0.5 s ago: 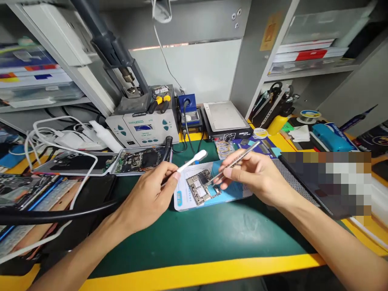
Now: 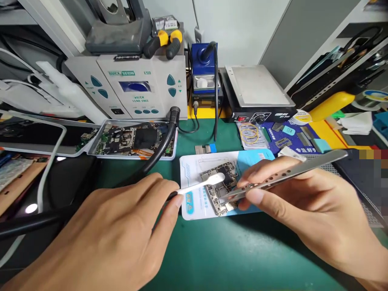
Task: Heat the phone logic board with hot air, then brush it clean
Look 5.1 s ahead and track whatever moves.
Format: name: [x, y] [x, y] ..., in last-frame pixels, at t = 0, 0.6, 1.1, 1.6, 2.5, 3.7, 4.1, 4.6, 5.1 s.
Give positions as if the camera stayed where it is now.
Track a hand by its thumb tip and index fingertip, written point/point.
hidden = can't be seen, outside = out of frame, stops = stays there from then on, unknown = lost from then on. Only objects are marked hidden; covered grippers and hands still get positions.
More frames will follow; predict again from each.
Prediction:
left hand: [165, 200]/[173, 196] [160, 209]/[173, 193] [161, 207]/[173, 192] [157, 212]/[171, 189] [156, 213]/[171, 191] [161, 208]/[174, 187] [160, 208]/[173, 186] [161, 209]/[174, 187] [159, 214]/[172, 190]
right hand: [241, 192]/[248, 188] [236, 192]/[245, 190] [238, 191]/[243, 190] [237, 192]/[242, 189] [237, 191]/[241, 191] [238, 194]/[244, 191] [237, 193]/[243, 192] [235, 195]/[243, 192] [233, 194]/[240, 194]

